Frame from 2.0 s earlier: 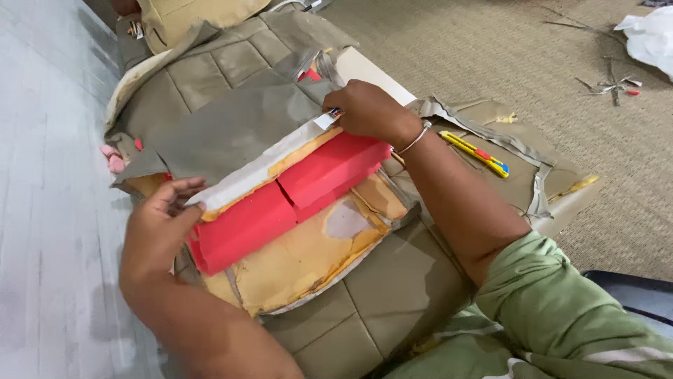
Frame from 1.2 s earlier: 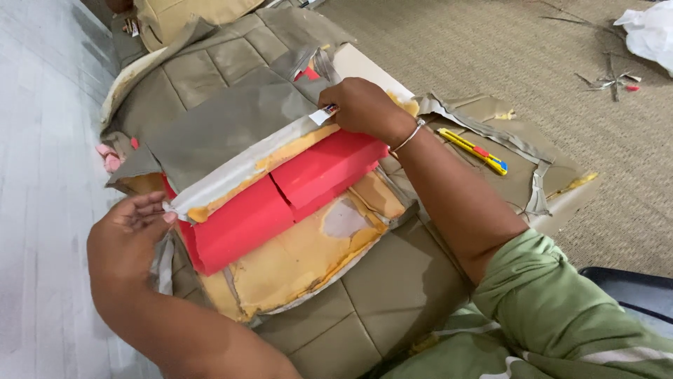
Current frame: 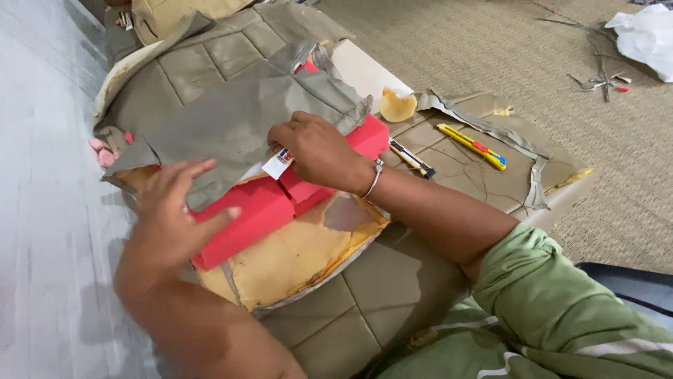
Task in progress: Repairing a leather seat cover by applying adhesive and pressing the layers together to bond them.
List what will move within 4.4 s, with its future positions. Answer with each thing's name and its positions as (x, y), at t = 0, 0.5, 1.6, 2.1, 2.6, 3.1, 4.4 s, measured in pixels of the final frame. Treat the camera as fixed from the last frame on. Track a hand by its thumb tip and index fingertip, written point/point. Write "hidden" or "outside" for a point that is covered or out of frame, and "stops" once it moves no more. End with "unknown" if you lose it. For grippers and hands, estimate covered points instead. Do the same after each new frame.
grey leather seat cover piece: (237, 142) (234, 134) (239, 126) (239, 122) (242, 121) (240, 124) (245, 123)
glue tube with red nozzle: (280, 162) (285, 143) (313, 109) (321, 98) (304, 118) (303, 122) (342, 81)
left hand: (235, 211)/(215, 164) (256, 157)/(252, 156) (256, 149)/(249, 152) (257, 158)/(274, 146) (260, 154)/(280, 135) (264, 159)/(283, 136) (294, 152)/(283, 128)
right hand: (292, 153)/(277, 147) (293, 139)/(275, 123) (293, 120)/(293, 112) (305, 113)/(306, 102) (293, 134)/(294, 122) (295, 134)/(295, 124) (324, 97)/(329, 92)

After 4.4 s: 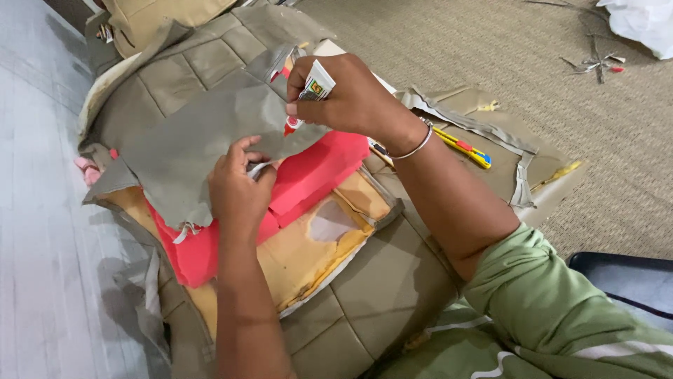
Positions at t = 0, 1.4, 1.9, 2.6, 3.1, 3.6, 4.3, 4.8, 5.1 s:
grey leather seat cover piece: (219, 139) (213, 148) (211, 153) (217, 157) (219, 162) (224, 162) (222, 162) (219, 164) (213, 163)
glue tube with red nozzle: (311, 92) (301, 135) (300, 151) (328, 109) (335, 101) (383, 138) stops
left hand: (272, 164)/(259, 141) (262, 162)/(257, 167) (280, 196)/(263, 158) (301, 184)/(284, 149) (304, 195)/(294, 163) (295, 199)/(291, 163) (293, 197)/(291, 168) (303, 218)/(284, 162) (271, 201)/(260, 150)
right hand: (291, 110)/(296, 106) (329, 121)/(297, 127) (331, 137)/(315, 142) (339, 114)/(343, 121) (336, 110)/(341, 114) (376, 92)/(404, 105) (327, 136)/(325, 124) (325, 174)/(307, 132) (316, 154)/(295, 123)

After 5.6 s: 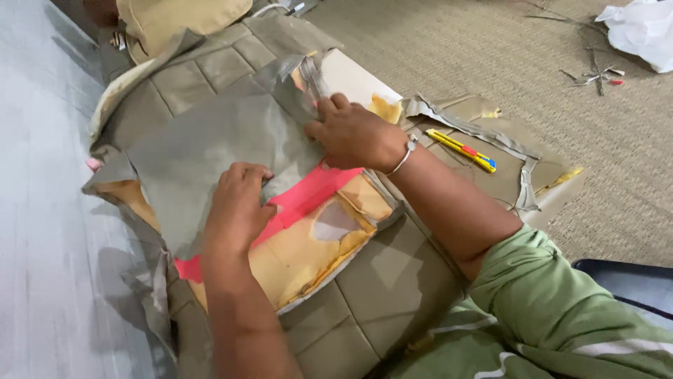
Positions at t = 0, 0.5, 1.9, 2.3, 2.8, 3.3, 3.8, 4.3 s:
grey leather seat cover piece: (226, 160) (223, 170) (245, 186) (248, 188) (247, 185) (243, 178) stops
left hand: (272, 210)/(268, 180) (269, 202)/(268, 192) (272, 236)/(253, 230) (240, 245)/(227, 248) (242, 224)/(222, 225) (313, 174)/(298, 148) (314, 176)/(300, 149) (309, 170)/(300, 148)
right hand: (327, 166)/(316, 136) (312, 187)/(281, 145) (307, 204)/(319, 177) (326, 178)/(339, 172) (317, 167)/(327, 163) (343, 178)/(346, 154) (350, 152)/(356, 147) (337, 156)/(340, 149)

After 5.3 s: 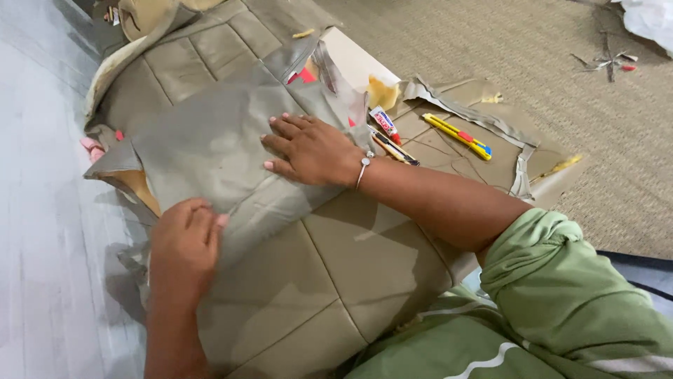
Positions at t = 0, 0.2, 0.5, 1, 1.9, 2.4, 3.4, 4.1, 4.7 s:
grey leather seat cover piece: (229, 163) (231, 160) (234, 156) (233, 149) (235, 163) (230, 158) (235, 162) (231, 161) (229, 162)
left hand: (226, 217)/(210, 222) (217, 206)/(202, 222) (218, 196)/(208, 207) (239, 110)/(218, 104) (243, 124)/(229, 115) (247, 127)/(223, 110) (279, 194)/(262, 182) (271, 182)/(261, 187) (266, 174)/(259, 192)
right hand: (264, 165)/(264, 140) (266, 160)/(266, 142) (267, 153)/(264, 143) (274, 136)/(275, 132) (258, 122)/(257, 96) (260, 173)/(260, 140) (296, 183)/(299, 166) (300, 165)/(306, 149) (310, 155)/(324, 143)

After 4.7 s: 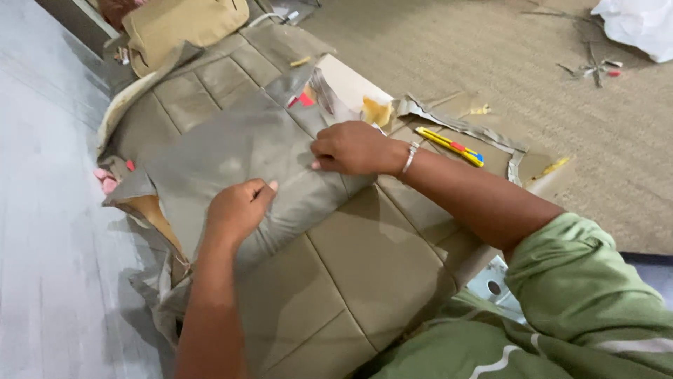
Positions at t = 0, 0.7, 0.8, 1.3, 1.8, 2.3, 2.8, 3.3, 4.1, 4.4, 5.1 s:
left hand: (272, 189)/(265, 206) (272, 188)/(261, 207) (264, 201)/(259, 204) (221, 232)/(216, 243) (222, 223)/(213, 213) (250, 120)/(229, 113) (244, 135)/(233, 120) (244, 129)/(233, 121) (271, 136)/(268, 140) (288, 189)/(279, 179) (298, 172)/(294, 169)
right hand: (313, 169)/(325, 157) (276, 182)/(269, 162) (274, 181)/(269, 164) (276, 182)/(269, 164) (278, 180)/(268, 165) (278, 176)/(270, 158) (239, 135)/(240, 130) (256, 135)/(262, 127) (300, 173)/(309, 163) (301, 173)/(309, 165) (302, 164)/(304, 158)

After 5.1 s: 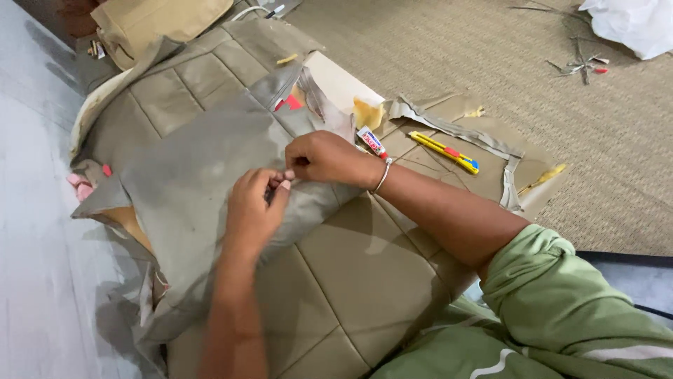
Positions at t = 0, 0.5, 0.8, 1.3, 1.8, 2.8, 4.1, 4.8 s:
left hand: (285, 185)/(281, 182) (287, 187)/(284, 181) (285, 181)/(286, 178) (301, 191)/(296, 179) (287, 179)/(285, 180) (255, 228)/(248, 216) (206, 252)/(199, 265) (248, 200)/(227, 186)
right hand: (289, 176)/(292, 170) (319, 178)/(320, 165) (315, 167)/(315, 155) (326, 170)/(329, 159) (318, 160)/(322, 150) (272, 214)/(256, 161) (263, 199)/(270, 189) (263, 195)/(267, 173)

